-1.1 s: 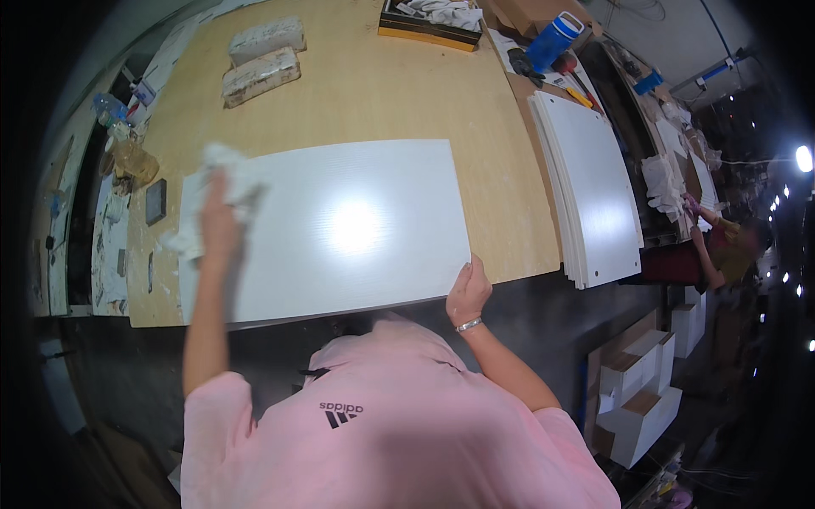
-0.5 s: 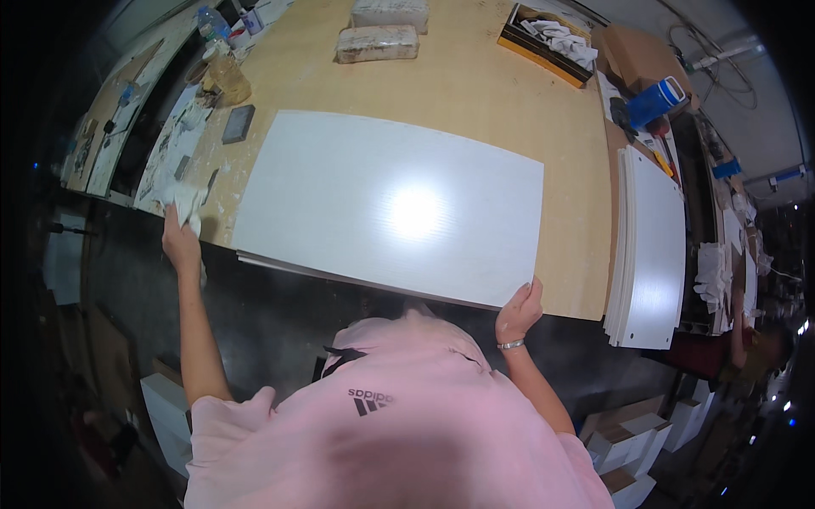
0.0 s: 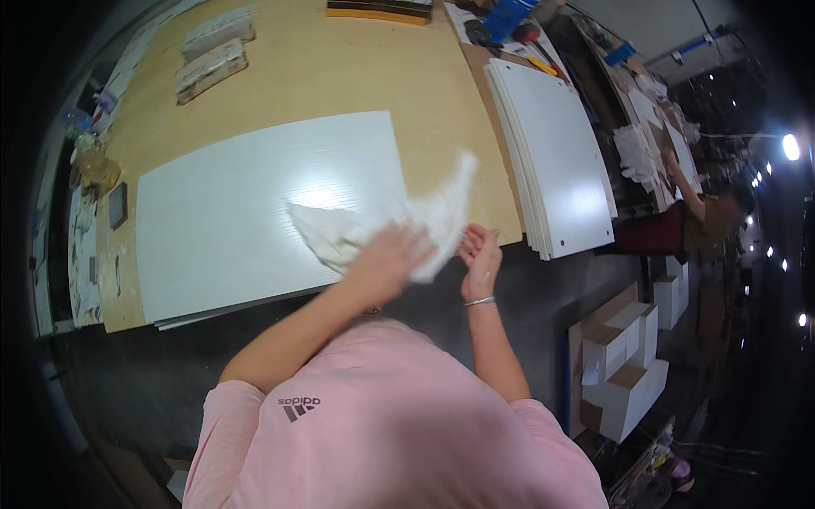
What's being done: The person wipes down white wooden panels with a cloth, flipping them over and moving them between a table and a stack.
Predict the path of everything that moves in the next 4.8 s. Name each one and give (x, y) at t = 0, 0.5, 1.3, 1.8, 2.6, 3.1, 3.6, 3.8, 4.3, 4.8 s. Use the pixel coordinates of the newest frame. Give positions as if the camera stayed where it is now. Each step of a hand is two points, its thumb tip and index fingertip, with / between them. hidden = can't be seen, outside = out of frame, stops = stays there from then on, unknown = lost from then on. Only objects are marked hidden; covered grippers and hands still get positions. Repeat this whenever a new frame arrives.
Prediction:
white cloth: (388, 229) (313, 145) (321, 161) (116, 248) (342, 259) (169, 177) (127, 177) (195, 186) (161, 181) (163, 179)
white wooden panel with corner holes: (274, 214) (274, 214) (267, 230) (256, 230) (285, 177) (295, 200) (282, 206) stops
left hand: (394, 272)/(424, 247) (293, 173)/(291, 144) (296, 192)/(295, 158) (112, 256)/(109, 249) (348, 318)/(354, 270) (195, 193)/(186, 168) (137, 190)/(132, 171) (197, 216)/(194, 183) (188, 220)/(173, 196) (187, 217)/(174, 196)
right hand: (492, 230)/(466, 228) (404, 259)/(404, 245) (332, 296)/(307, 262) (328, 293)/(302, 267) (359, 117)/(378, 136) (361, 142)/(378, 158) (351, 136)/(364, 153) stops

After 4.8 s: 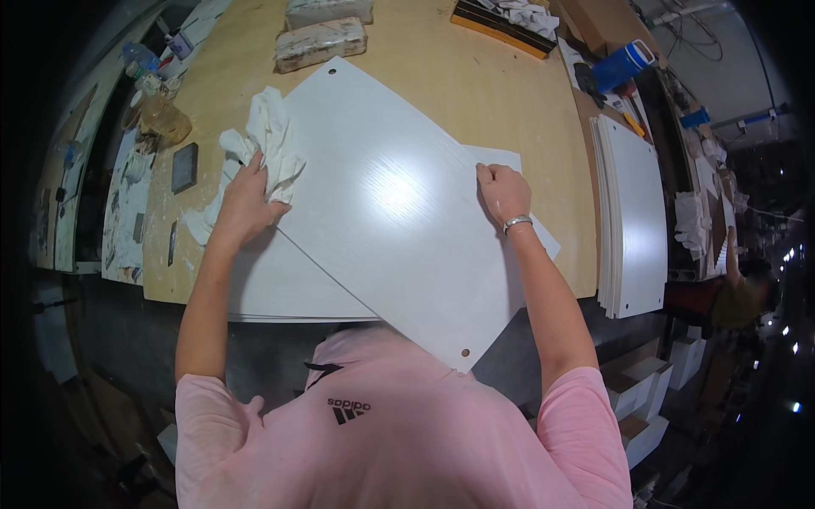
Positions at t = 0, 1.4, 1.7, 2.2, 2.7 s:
white cloth: (257, 155) (462, 256) (303, 198) (448, 265) (362, 217)
white wooden panel with corner holes: (385, 211) (401, 218) (407, 223) (398, 219) (386, 213)
left hand: (282, 205)/(266, 177) (454, 298)/(471, 288) (254, 224)/(259, 208) (437, 318)/(453, 276) (368, 257)/(388, 221)
right hand: (482, 167)/(486, 181) (473, 157)/(482, 188) (466, 159)/(481, 189) (468, 163)/(480, 174) (473, 171)/(486, 187)

